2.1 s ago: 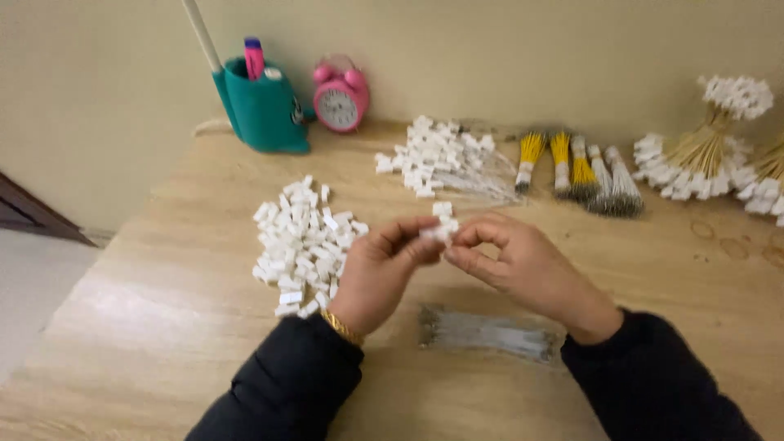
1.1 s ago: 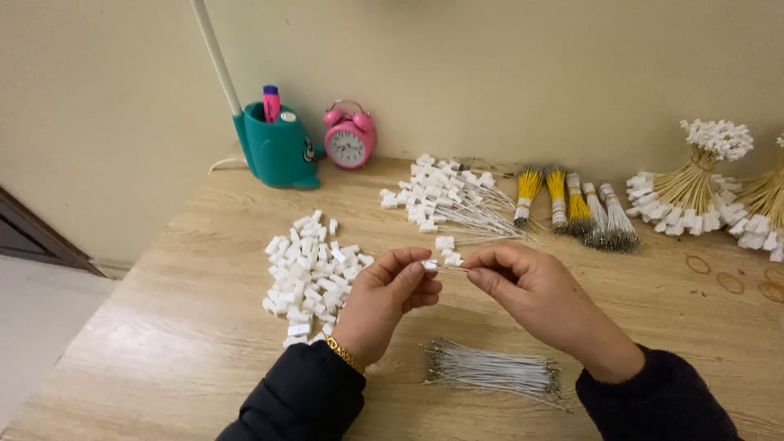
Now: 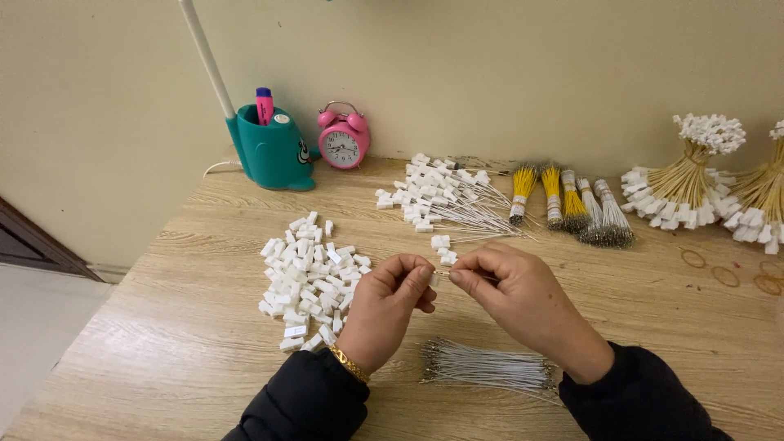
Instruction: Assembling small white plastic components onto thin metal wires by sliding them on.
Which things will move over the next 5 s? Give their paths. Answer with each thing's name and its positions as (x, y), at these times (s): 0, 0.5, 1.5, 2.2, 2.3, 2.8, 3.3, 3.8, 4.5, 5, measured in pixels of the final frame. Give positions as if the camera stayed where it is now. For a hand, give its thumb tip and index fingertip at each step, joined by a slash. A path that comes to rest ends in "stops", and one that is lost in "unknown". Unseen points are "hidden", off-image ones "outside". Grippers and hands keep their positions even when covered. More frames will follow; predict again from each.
small white plastic connector: (434, 279) (426, 270) (431, 274) (434, 278) (432, 277) (432, 276) (434, 278) (439, 261) (431, 263) (431, 263)
left hand: (427, 269)/(433, 276) (414, 264)/(426, 261) (419, 268)/(428, 266) (425, 272)/(432, 269) (424, 272)/(431, 269) (424, 272)/(432, 271) (426, 269)/(434, 270) (345, 257)/(346, 240) (369, 345)/(369, 312) (400, 285)/(395, 278)
right hand: (454, 274)/(452, 284) (462, 271)/(471, 291) (452, 281)/(457, 291) (453, 283)/(454, 293) (451, 283)/(454, 294) (450, 284)/(447, 291) (447, 282)/(447, 285) (464, 271)/(459, 264) (460, 363)/(470, 354) (463, 308)/(466, 315)

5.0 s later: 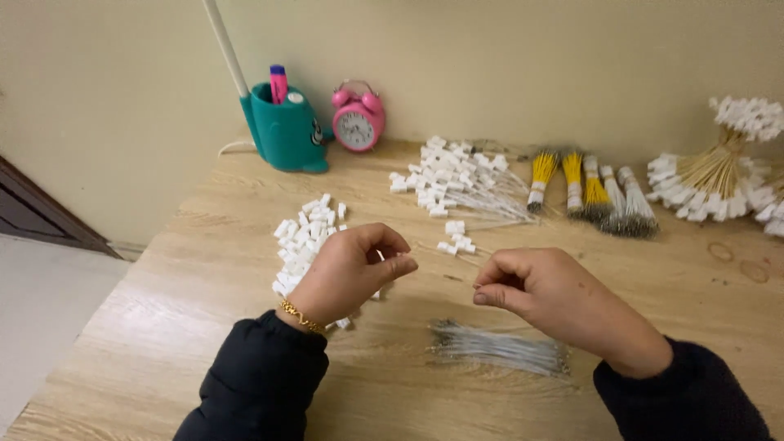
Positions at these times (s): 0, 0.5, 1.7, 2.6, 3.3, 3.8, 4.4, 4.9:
thin white metal-tipped wire: (472, 285) (485, 253) (480, 255) (493, 264) (494, 257) (492, 262) (497, 260) (499, 266)
left hand: (414, 270)/(409, 262) (432, 247)/(447, 238) (426, 250)/(430, 232) (447, 270)/(455, 246) (434, 259)/(453, 248) stops
right hand: (478, 294)/(480, 301) (484, 257)/(471, 262) (470, 258)/(464, 260) (468, 264)/(468, 271) (487, 259)/(481, 264) (477, 263)/(477, 271) (485, 259)/(486, 272) (476, 265)/(481, 274)

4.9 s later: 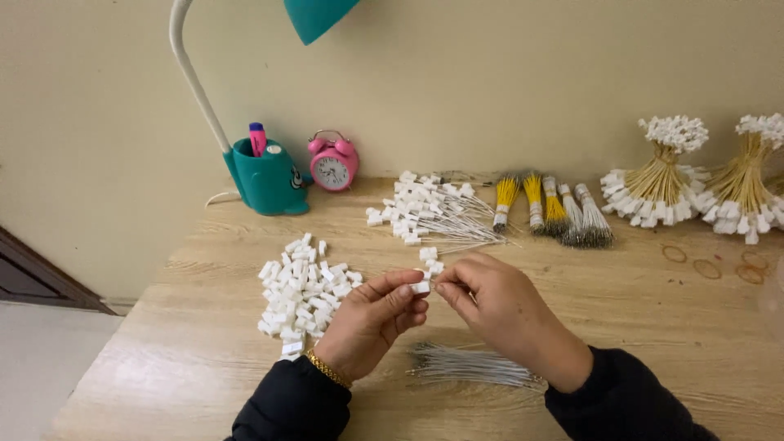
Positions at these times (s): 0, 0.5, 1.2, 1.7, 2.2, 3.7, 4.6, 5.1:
small white plastic connector: (420, 287) (418, 288) (414, 276) (417, 246) stops
thin white metal-tipped wire: hidden hidden hidden hidden hidden (428, 300) (460, 301) (446, 304)
left hand: (405, 287)/(419, 274) (408, 290)/(420, 277) (333, 328)/(297, 261) (351, 352)/(309, 272) (397, 330)/(375, 279) (415, 302)/(420, 312) (399, 300)/(403, 279) (398, 295)/(398, 297)
right hand: (437, 287)/(443, 295) (441, 288)/(445, 298) (433, 279)/(439, 273) (435, 285)/(440, 283) (441, 352)/(455, 355) (433, 312)/(426, 307) (441, 304)/(447, 316) (444, 308)/(449, 318)

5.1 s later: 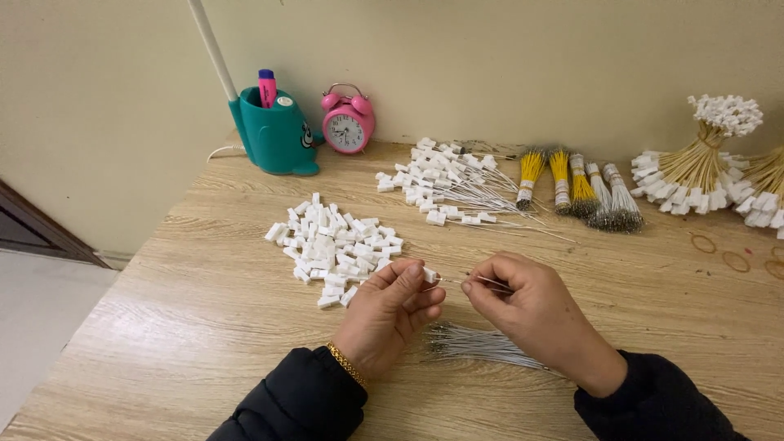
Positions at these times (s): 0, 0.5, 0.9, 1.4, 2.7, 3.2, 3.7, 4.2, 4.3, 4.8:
small white plastic connector: (429, 274) (435, 279) (440, 283) (441, 282) (454, 233) stops
thin white metal-tipped wire: (473, 282) (478, 288) (478, 288) (472, 287) (479, 243) stops
small white plastic connector: hidden hidden hidden hidden (406, 257) (421, 269) (424, 266) (430, 273) stops
left hand: (418, 269)/(417, 271) (423, 272)/(421, 279) (430, 279)/(429, 285) (424, 274)/(420, 275) (407, 271)/(402, 256) (428, 283)/(425, 260) (412, 271)/(422, 258) (419, 276)/(425, 264) (420, 277)/(425, 266) (420, 280)/(428, 270)
right hand: (468, 286)/(472, 297) (464, 293)/(465, 297) (460, 294)/(462, 300) (457, 287)/(456, 294) (458, 267)/(458, 269) (455, 274)/(450, 279) (458, 272)/(460, 284) (458, 277)/(464, 290) (456, 279)/(462, 290) (453, 280)/(451, 283)

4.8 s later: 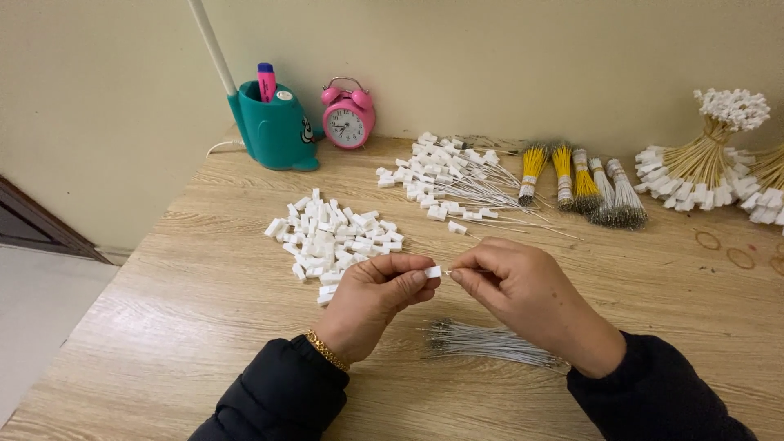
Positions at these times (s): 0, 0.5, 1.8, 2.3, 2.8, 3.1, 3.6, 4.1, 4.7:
small white plastic connector: (432, 272) (432, 273) (430, 270) (430, 272) (460, 248) (457, 242) stops
thin white metal-tipped wire: (470, 272) (472, 273) (468, 272) (466, 276) (495, 249) (499, 256) (506, 267) hidden hidden
left hand: (422, 277)/(430, 266) (420, 277)/(428, 266) (416, 274)/(421, 263) (421, 274)/(425, 262) (375, 269)/(374, 245) (358, 317)/(353, 284) (378, 300)/(389, 276) (405, 299)/(407, 290) (433, 266)/(440, 279)
right hand: (455, 276)/(453, 280) (456, 274)/(457, 281) (450, 276)/(454, 276) (448, 273)/(446, 279) (478, 254)/(477, 252) (476, 274)/(471, 261) (453, 344)/(470, 338) (458, 291)/(460, 293) (458, 282)/(465, 287)

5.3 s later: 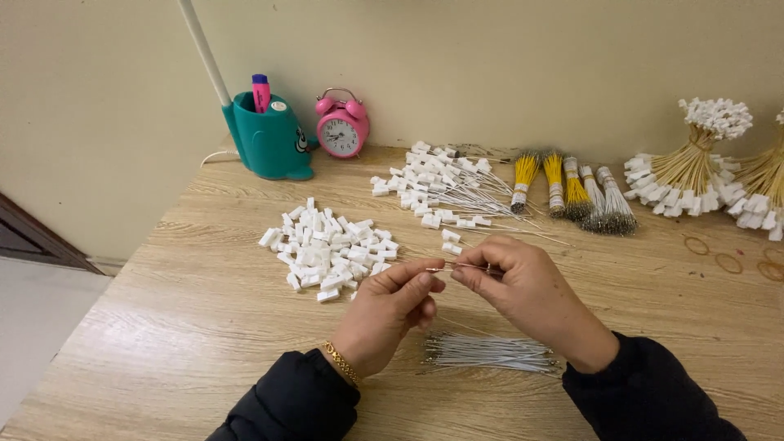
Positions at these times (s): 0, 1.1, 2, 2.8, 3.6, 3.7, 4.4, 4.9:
small white plastic connector: hidden (419, 266) (427, 267) (431, 271) (448, 247) stops
thin white metal-tipped wire: (466, 269) (469, 276) (472, 267) (465, 269) (477, 254) (477, 254) hidden hidden
thin white metal-tipped wire: hidden hidden hidden hidden (476, 236) (478, 236) (468, 268) (475, 274)
left hand: (429, 278)/(441, 267) (408, 268)/(417, 251) (415, 271)/(414, 261) (422, 279)/(418, 267) (387, 291)/(389, 278) (391, 296)/(389, 277) (409, 275)/(413, 255) (421, 284)/(424, 263)
right hand: (454, 274)/(452, 277) (454, 281)/(457, 282) (459, 273)/(459, 278) (449, 275)/(452, 282) (478, 243)/(470, 242) (481, 238)/(471, 238) (456, 270)/(443, 266) (450, 279)/(448, 281)

